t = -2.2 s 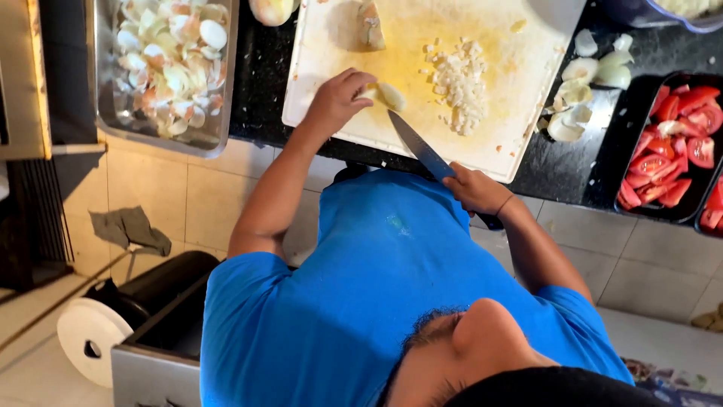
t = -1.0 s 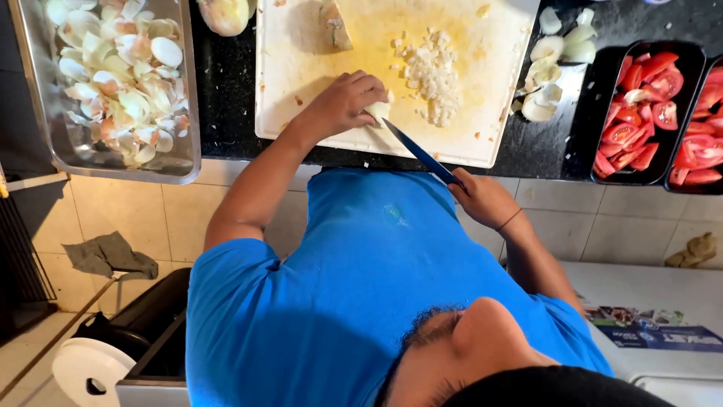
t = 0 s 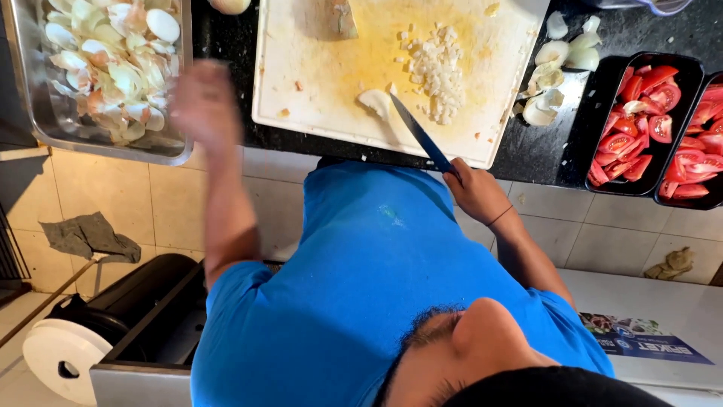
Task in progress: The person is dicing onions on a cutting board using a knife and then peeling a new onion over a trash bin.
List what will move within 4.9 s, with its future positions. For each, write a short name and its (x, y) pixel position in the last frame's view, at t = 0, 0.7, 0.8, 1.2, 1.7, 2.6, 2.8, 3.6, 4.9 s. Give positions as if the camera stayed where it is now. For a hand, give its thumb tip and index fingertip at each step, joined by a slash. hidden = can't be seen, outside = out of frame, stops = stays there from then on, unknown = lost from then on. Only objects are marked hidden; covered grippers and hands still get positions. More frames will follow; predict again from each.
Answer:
chef's knife with dark red handle: (432, 149) (417, 129) (415, 126) (436, 140) (410, 105) (402, 76) (397, 82) (402, 76) (402, 77)
small peeled onion wedge: (376, 103) (378, 98) (377, 98) (377, 99) (378, 89) (371, 93) (375, 87) (369, 91) (377, 87)
left hand: (200, 86)/(213, 76) (369, 103)/(382, 93) (370, 103)/(381, 93) (377, 111)/(382, 92) (385, 104)/(378, 81) (369, 96)/(371, 91) (370, 102)/(371, 93) (359, 87)/(358, 94) (379, 84)/(372, 86)
right hand: (444, 175)/(454, 179) (442, 150)/(435, 142) (441, 147)/(433, 140) (462, 167)/(463, 161) (420, 137)/(423, 126) (403, 108)/(417, 95) (396, 116)/(409, 105) (399, 104)/(411, 94) (399, 107)/(416, 89)

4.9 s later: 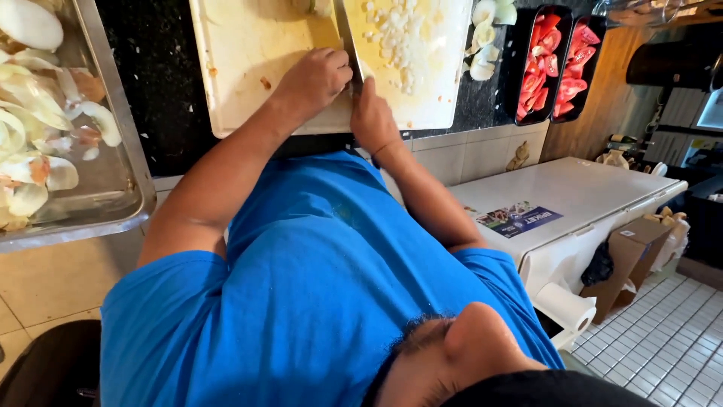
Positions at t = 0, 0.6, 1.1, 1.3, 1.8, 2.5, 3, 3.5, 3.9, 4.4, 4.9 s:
chef's knife with dark red handle: (354, 62) (366, 78) (393, 63) (403, 58) (437, 100) hidden hidden hidden hidden (455, 61) (463, 60)
large onion wedge: (319, 6) (319, 6) (319, 6) (319, 6) (319, 6) (319, 6) (319, 6) (319, 6) (319, 6) (317, 11) (425, 103)
pile of diced onion: (399, 36) (399, 36) (418, 28) (418, 21) (421, 33) (413, 46) stops
left hand: (346, 78)/(340, 81) (325, 74)/(327, 71) (334, 93)/(335, 83) (398, 112)/(423, 67) (435, 100)/(445, 36) (365, 105)/(366, 95) (417, 78)/(418, 66) (391, 93)/(398, 86) (365, 61)/(374, 45) (337, 31)/outside (436, 111)/(438, 84)
right hand: (357, 95)/(370, 73) (367, 107)/(378, 91) (412, 87)/(419, 82) (430, 83)/(436, 79) (478, 130)/(480, 115) (523, 57)/(512, 35) (513, 46)/(514, 45) (524, 50)/(524, 26) (516, 50)/(519, 25) (481, 98)/(479, 80) (471, 97)/(477, 90)

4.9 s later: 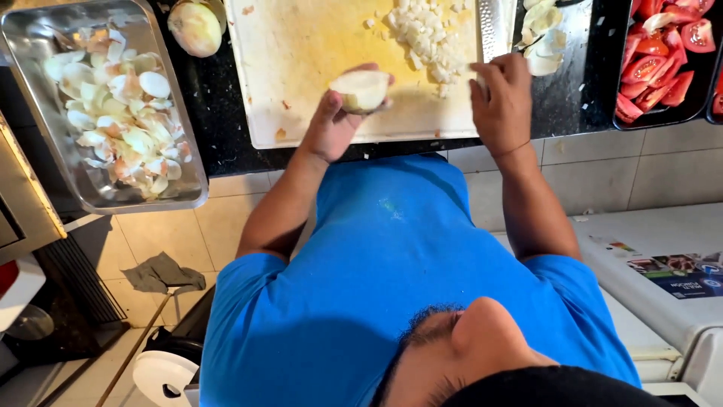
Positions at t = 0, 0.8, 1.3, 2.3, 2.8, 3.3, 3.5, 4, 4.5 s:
chef's knife with dark red handle: (491, 40) (494, 64) stops
large onion wedge: (360, 90) (377, 125) (379, 122) (431, 149) (623, 253) (710, 273) outside outside outside
yellowish piece of onion skin: hidden hidden hidden hidden (663, 294) (715, 305) outside outside outside
left hand: (339, 96)/(375, 70) (340, 114)/(395, 101) (343, 106)/(395, 104) (411, 119)/(442, 152) (608, 253)/(603, 240) (707, 298)/outside outside outside outside
right hand: (471, 80)/(472, 72) (407, 114)/(410, 120) (404, 108)/(409, 112) (472, 167)/(467, 173) (686, 295)/(683, 293) (708, 294)/outside (722, 273)/outside outside outside

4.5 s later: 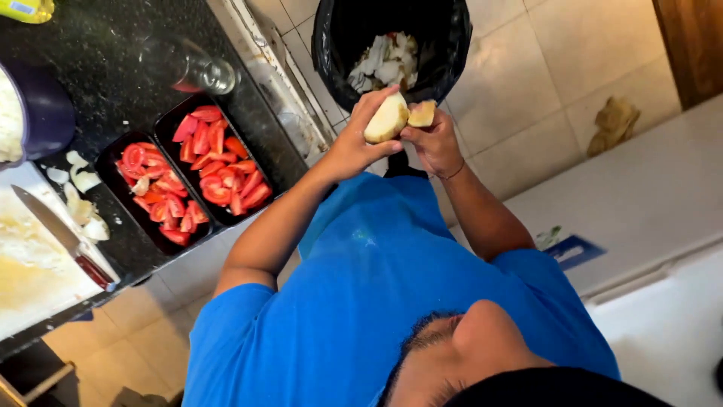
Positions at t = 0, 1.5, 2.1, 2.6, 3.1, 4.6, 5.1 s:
large onion wedge: (386, 118) (376, 53) (376, 84) (374, 89) (377, 91) (389, 97) (385, 91)
yellowish piece of onion skin: (421, 113) (388, 81) hidden hidden hidden hidden hidden
left hand: (405, 147)/(397, 86) (371, 58)/(380, 51) (393, 116)/(384, 50) (394, 119)/(379, 46) (403, 122)/(378, 46) (411, 126)/(390, 53) (413, 116)/(384, 54)
right hand: (400, 130)/(411, 115) (393, 71)/(393, 72) (410, 79)/(404, 61) (399, 93)/(398, 88) (402, 96)/(404, 89) (413, 97)/(415, 90) (408, 105)/(412, 87)

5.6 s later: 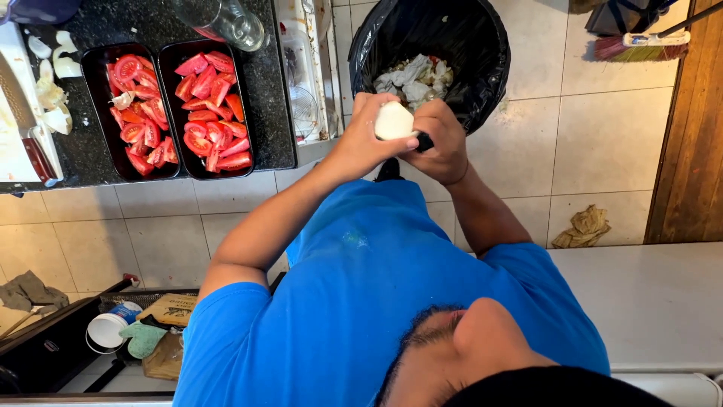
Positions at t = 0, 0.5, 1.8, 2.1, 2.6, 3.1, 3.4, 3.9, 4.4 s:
large onion wedge: (393, 121) (391, 108) (391, 79) (360, 90) (222, 165) (66, 307) (51, 315) outside outside
pale outer onion layer: hidden (404, 134) (408, 118) (424, 116) hidden hidden hidden hidden hidden
left hand: (418, 145)/(396, 102) (410, 119)/(394, 105) (388, 73)/(397, 76) (347, 71)/(371, 77) (224, 167)/(213, 150) (78, 294)/(60, 300) (64, 296)/(30, 317) outside outside
right hand: (396, 134)/(414, 132) (391, 127)/(403, 128) (395, 113)/(399, 106) (412, 127)/(417, 108) (257, 173)/(251, 153) (75, 305)/(81, 306) (81, 303)/(70, 309) outside outside

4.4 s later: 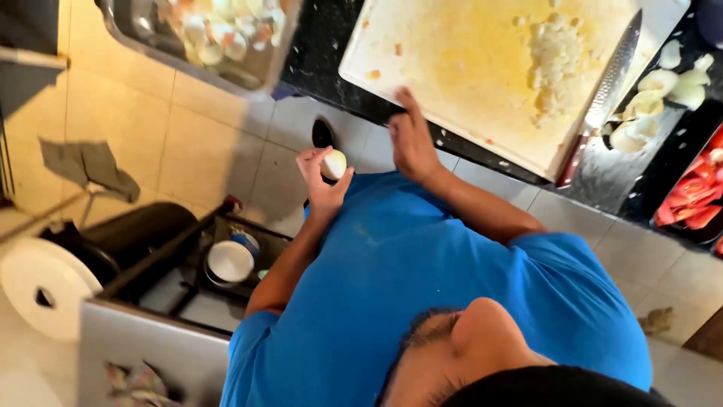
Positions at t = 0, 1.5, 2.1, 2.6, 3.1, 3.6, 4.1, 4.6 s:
chef's knife with dark red handle: (601, 99) (601, 99) (610, 103) (535, 136) (451, 156) (450, 154) (439, 145) (438, 142)
large onion wedge: (333, 165) (443, 80) (487, 76) (482, 82) (461, 100) (473, 100) (465, 88) (464, 82)
left hand: (352, 167)/(332, 150) (444, 69)/(442, 70) (486, 97)/(484, 56) (472, 100)/(490, 59) (444, 92)/(480, 101) (452, 92)/(476, 109) (443, 97)/(478, 87) (451, 96)/(483, 68)
right hand: (390, 130)/(393, 130) (452, 207)/(450, 200) (576, 144)/(605, 125) (526, 153)/(525, 158) (447, 164)/(440, 171) (447, 161)/(441, 176) (437, 152)/(422, 158) (435, 143)/(429, 160)

